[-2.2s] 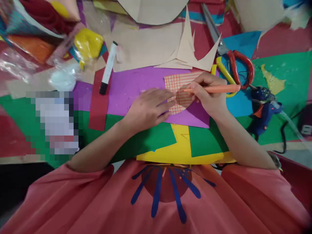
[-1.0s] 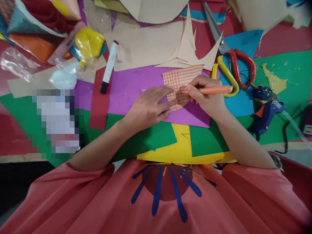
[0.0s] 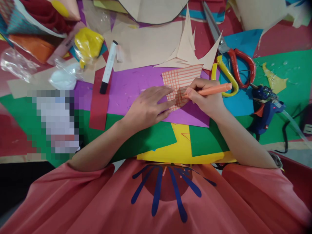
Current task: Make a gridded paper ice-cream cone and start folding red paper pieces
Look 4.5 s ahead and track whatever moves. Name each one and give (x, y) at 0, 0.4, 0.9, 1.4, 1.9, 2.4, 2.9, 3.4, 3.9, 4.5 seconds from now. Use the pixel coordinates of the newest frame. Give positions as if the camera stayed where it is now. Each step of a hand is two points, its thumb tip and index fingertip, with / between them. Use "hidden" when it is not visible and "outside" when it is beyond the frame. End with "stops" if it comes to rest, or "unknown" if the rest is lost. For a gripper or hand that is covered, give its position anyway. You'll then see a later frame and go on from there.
beige paper piece with orange grid: (179, 84) (179, 85) (179, 84) (181, 102) (181, 103) (181, 103) (181, 103) (179, 98) (179, 98) (178, 92)
left hand: (170, 109)/(176, 103) (170, 109)/(176, 104) (170, 109)/(176, 103) (172, 116)/(179, 109) (172, 117)/(179, 109) (173, 116)/(178, 109) (173, 117)/(177, 109) (168, 110)/(179, 103) (169, 110)/(179, 103) (168, 107)/(177, 100)
right hand: (184, 90)/(193, 97) (186, 95)/(194, 101) (186, 90)/(192, 99) (189, 80)/(191, 88) (184, 81)/(187, 89) (185, 82)/(189, 91) (184, 87)/(189, 95) (183, 84)/(189, 92) (186, 88)/(192, 96) (183, 84)/(191, 93)

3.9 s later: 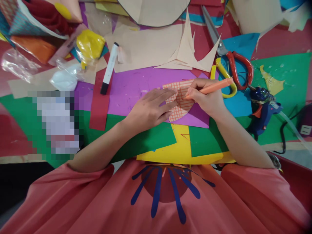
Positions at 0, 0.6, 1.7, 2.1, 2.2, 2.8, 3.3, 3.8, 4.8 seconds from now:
orange marker pen: (209, 89) (207, 90) (207, 92) (207, 92) (207, 92) (205, 95) (216, 86) (207, 88) (207, 88)
beige paper piece with orange grid: (178, 99) (178, 94) (177, 89) (177, 88) (177, 88) (177, 88) (176, 102) stops
right hand: (185, 89)/(191, 97) (182, 86)/(190, 94) (184, 88)/(192, 97) (185, 90)/(192, 99) (185, 89)/(194, 98) (185, 97)/(194, 104) (193, 78)/(194, 89) (185, 82)/(188, 89) (185, 86)/(191, 95)

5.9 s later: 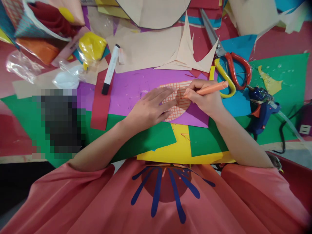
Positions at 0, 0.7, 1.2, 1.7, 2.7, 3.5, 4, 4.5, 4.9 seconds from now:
orange marker pen: (206, 91) (209, 91) (209, 91) (210, 90) (210, 89) (205, 92) (212, 87) (206, 89) (203, 89)
beige paper piece with orange grid: (175, 99) (174, 96) (174, 96) (175, 94) (175, 87) (174, 86) (174, 87) (174, 106) (174, 106)
left hand: (170, 111)/(177, 103) (128, 94)/(131, 67) (74, 90)/(58, 59) (172, 110)/(179, 97) (172, 105)/(176, 92) (173, 106)/(176, 92) (172, 105)/(175, 92) (173, 112)/(177, 103) (173, 111)/(178, 102)
right hand: (184, 90)/(189, 98) (186, 85)/(187, 93) (188, 84)/(187, 91) (189, 82)/(190, 90) (184, 85)/(193, 96) (183, 92)/(193, 100) (187, 85)/(196, 95) (184, 84)/(189, 92) (182, 85)/(186, 93)

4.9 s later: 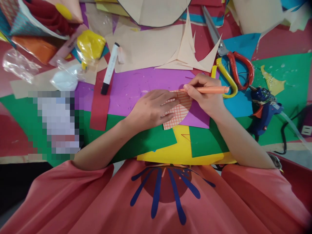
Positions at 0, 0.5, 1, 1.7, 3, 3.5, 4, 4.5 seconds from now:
beige paper piece with orange grid: (175, 107) (175, 107) (175, 107) (174, 100) (173, 95) stops
left hand: (174, 111)/(178, 102) (173, 111)/(177, 103) (173, 111)/(178, 104) (171, 106)/(176, 96) stops
right hand: (183, 85)/(187, 93) (183, 87)/(189, 95) (183, 89)/(192, 96) (180, 87)/(186, 93) (183, 89)/(192, 98) (182, 90)/(192, 99) (184, 91)/(193, 100) (183, 97)/(194, 102)

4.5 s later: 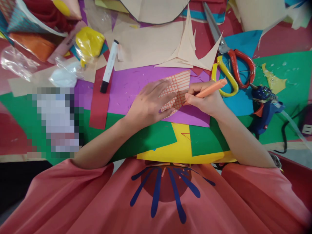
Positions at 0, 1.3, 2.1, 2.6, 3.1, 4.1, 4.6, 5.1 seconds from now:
orange marker pen: (206, 92) (206, 87) (211, 86) (205, 88) (208, 89) (209, 89) (207, 90) (213, 86)
beige paper piece with orange grid: (173, 92) (174, 106) (174, 106) (173, 99) (173, 99) (172, 96) stops
left hand: (175, 109)/(176, 94) (174, 113)/(179, 105) (174, 112)/(180, 104) (172, 108)/(179, 98) (171, 108)/(178, 100) (171, 108)/(179, 96) stops
right hand: (183, 95)/(194, 101) (183, 82)/(191, 91) (185, 85)/(194, 94) (181, 85)/(191, 92) (183, 87)/(195, 96) (183, 85)/(194, 96) (182, 91)/(195, 98) (186, 86)/(196, 95)

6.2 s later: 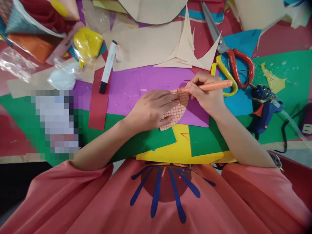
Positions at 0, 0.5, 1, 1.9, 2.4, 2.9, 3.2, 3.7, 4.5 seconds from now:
orange marker pen: (207, 87) (207, 87) (211, 86) (211, 85) (206, 89) (207, 88) (206, 90) (217, 84) (209, 87)
beige paper piece with orange grid: (172, 107) (172, 107) (171, 101) (171, 101) (171, 98) (171, 98) (171, 98) (171, 101) (173, 110)
left hand: (172, 114)/(179, 103) (171, 114)/(179, 102) (171, 109)/(177, 98) (171, 108)/(178, 99) (171, 106)/(177, 97) (171, 106)/(178, 97) (171, 106)/(177, 96) (170, 108)/(177, 100) (174, 116)/(180, 107)
right hand: (184, 83)/(191, 92) (184, 83)/(192, 93) (186, 80)/(193, 92) (186, 80)/(191, 91) (182, 84)/(193, 97) (181, 85)/(194, 96) (181, 91)/(192, 100) (193, 77)/(193, 90) (185, 80)/(194, 93)

